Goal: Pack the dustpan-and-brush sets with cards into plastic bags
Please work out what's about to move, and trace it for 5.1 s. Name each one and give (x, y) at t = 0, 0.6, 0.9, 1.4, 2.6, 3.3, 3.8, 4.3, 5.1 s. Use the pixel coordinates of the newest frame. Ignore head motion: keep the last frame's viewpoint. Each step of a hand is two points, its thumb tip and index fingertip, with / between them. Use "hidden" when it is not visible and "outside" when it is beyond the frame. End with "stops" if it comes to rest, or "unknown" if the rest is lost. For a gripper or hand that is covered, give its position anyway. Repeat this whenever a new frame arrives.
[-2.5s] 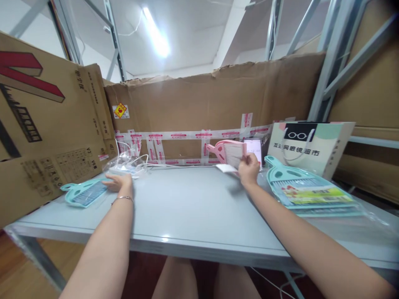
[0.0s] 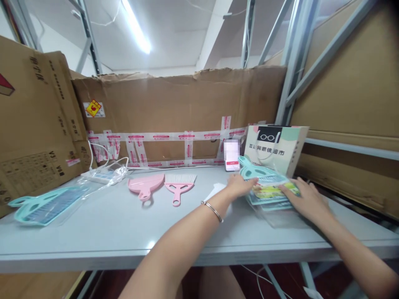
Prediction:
teal dustpan: (265, 180) (200, 155) (188, 161) (169, 161) (190, 164) (161, 156) (150, 179) (153, 172) (141, 163)
teal brush with blue bristles: (266, 178) (199, 153) (187, 159) (173, 162) (194, 164) (174, 149) (175, 179) (176, 185) (176, 185)
teal dustpan: hidden (276, 189) (276, 189) (276, 189) (276, 189) (276, 189) (276, 189) (272, 189) (183, 159)
teal brush with blue bristles: hidden (276, 192) (276, 192) (276, 192) (276, 192) (276, 192) (276, 192) (272, 194) (185, 162)
green and yellow printed card: (273, 191) (204, 158) (190, 169) (209, 183) stops
green and yellow printed card: hidden (276, 189) (276, 189) (276, 189) (276, 189) (276, 189) (276, 189) (271, 189) (184, 155)
clear plastic bag: (274, 197) (202, 161) (191, 164) (171, 165) (106, 171) (103, 176) stops
clear plastic bag: hidden (282, 196) (282, 196) (282, 196) (282, 196) (282, 196) (282, 196) (279, 200) (187, 167)
left hand: (255, 180)/(250, 179) (181, 157)/(181, 157) (174, 159)/(172, 162) (160, 158)/(159, 162) (150, 162)/(141, 150) (153, 155)/(150, 147) (136, 187)/(144, 186) (150, 174)/(156, 173) (173, 155)/(170, 155)

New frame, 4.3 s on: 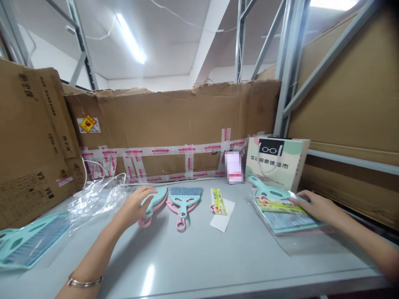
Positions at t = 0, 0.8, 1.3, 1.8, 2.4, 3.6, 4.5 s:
teal dustpan: (156, 199) (145, 196) stops
teal dustpan: (281, 207) (188, 180) (189, 183) (217, 167) (183, 184) (158, 192) (140, 192)
teal brush with blue bristles: (281, 212) (189, 183) (191, 184) (219, 167) (187, 184) (184, 190) (184, 190)
pink dustpan: hidden (282, 210) (282, 210) (282, 210) (282, 210) hidden (171, 177)
pink brush with white bristles: hidden (280, 209) (280, 209) (280, 209) (280, 209) hidden (172, 177)
green and yellow printed card: (279, 206) (188, 176) (200, 186) (204, 191) (210, 196) stops
green and yellow printed card: hidden (292, 219) (292, 219) (292, 219) (292, 219) hidden (175, 182)
clear plastic bag: (289, 218) (192, 190) (188, 189) (111, 186) (105, 197) stops
clear plastic bag: hidden (291, 218) (291, 218) (291, 218) (291, 218) hidden (177, 181)
left hand: (152, 198)/(158, 195) (176, 175)/(172, 174) (180, 188)/(176, 188) (109, 184)/(93, 184) (173, 182)/(171, 173) (157, 187)/(162, 186) (162, 178)/(157, 180)
right hand: (292, 198)/(299, 198) (208, 165)/(210, 166) (204, 188)/(210, 182) (229, 174)/(226, 169) (203, 177)/(207, 172) unknown

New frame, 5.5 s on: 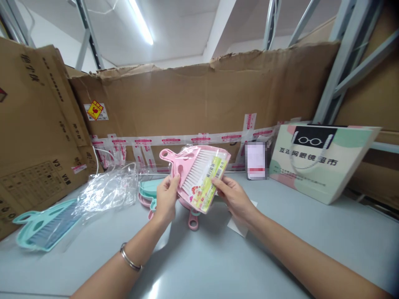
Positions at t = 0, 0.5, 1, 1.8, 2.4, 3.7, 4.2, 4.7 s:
pink dustpan: (196, 173) (222, 170) (191, 178) (165, 188) (192, 223) (202, 208) (205, 215) (194, 218)
pink brush with white bristles: (196, 171) (225, 168) (196, 175) (268, 169) (250, 165) hidden hidden (264, 181)
green and yellow printed card: (208, 182) (236, 168) (242, 196) stops
clear plastic bag: (199, 174) (118, 175) (113, 186) stops
left hand: (181, 175)/(178, 186) (126, 166)/(102, 158) (186, 179)/(182, 169) (149, 161)/(152, 155) (190, 188)/(193, 183) (196, 190)/(199, 193) (196, 190)/(199, 193) (191, 187)/(196, 187)
right hand: (213, 178)/(212, 182) (235, 170)/(233, 167) (235, 165)/(236, 161) (259, 165)/(264, 165) (255, 164)/(249, 165) unknown

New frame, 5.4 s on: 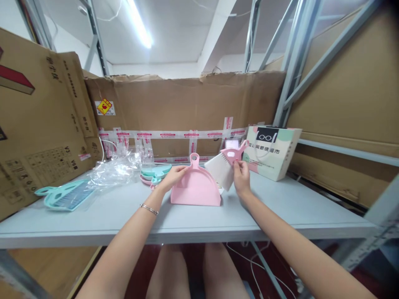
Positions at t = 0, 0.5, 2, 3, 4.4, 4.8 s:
pink dustpan: (196, 186) (196, 196) (198, 193) (196, 192) (189, 186) (185, 185)
pink brush with white bristles: (227, 162) (196, 179) (196, 183) (195, 184) (190, 179) (190, 182)
left hand: (192, 169)/(194, 170) (188, 173)/(190, 170) (191, 173)/(192, 168) (195, 171)/(192, 173) (188, 164)/(188, 164) (185, 160)/(188, 155)
right hand: (237, 163)/(237, 166) (202, 172)/(204, 174) (198, 168)/(198, 164) (194, 169)/(195, 173) (187, 172)/(192, 171) (184, 170)/(188, 172)

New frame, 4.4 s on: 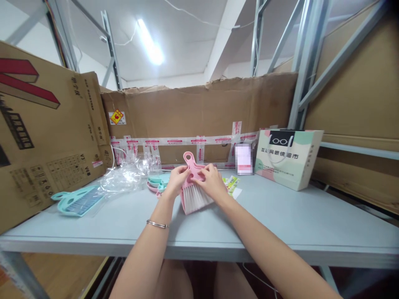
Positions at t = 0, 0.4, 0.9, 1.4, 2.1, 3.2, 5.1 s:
pink dustpan: (195, 193) (189, 192) (182, 187) (188, 195) (191, 192) (199, 193) (196, 197)
pink brush with white bristles: (196, 185) (195, 188) (201, 175) (208, 171) (193, 186) (199, 189) (196, 192)
left hand: (193, 170)/(193, 169) (189, 165)/(193, 159) (179, 158)/(183, 154) (183, 162)/(185, 165) (194, 168)/(194, 164) (193, 169)/(196, 172) unknown
right hand: (192, 178)/(197, 177) (188, 176)/(193, 177) (203, 165)/(203, 164) (215, 158)/(212, 160) (196, 172)/(203, 168) (197, 167)/(194, 169) (200, 169)/(196, 171)

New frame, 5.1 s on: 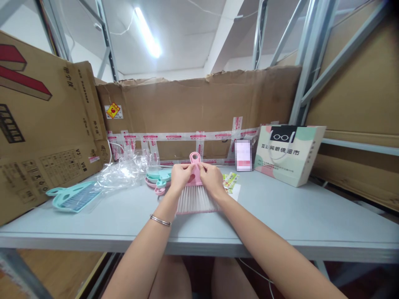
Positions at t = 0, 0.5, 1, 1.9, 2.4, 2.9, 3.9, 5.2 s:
pink dustpan: (196, 193) (195, 193) (196, 192) (200, 187) (203, 182) (203, 167) (204, 166) (203, 175)
pink brush with white bristles: (196, 188) (195, 188) (196, 187) (200, 183) (202, 178) (201, 164) (202, 162) (202, 171)
green and yellow printed card: (229, 182) (229, 182) (229, 182) (227, 182) (243, 158) (207, 172) (210, 173) (208, 179)
clear plastic bag: (123, 172) (123, 172) (123, 172) (123, 172) (123, 172) (123, 172) (123, 172) (182, 145)
right hand: (200, 165)/(195, 166) (199, 164)/(195, 169) (199, 165)/(194, 167) (233, 187)/(225, 184) (246, 157)/(248, 156) (198, 192)/(191, 180) (210, 174)/(208, 170) (207, 180)/(206, 174)

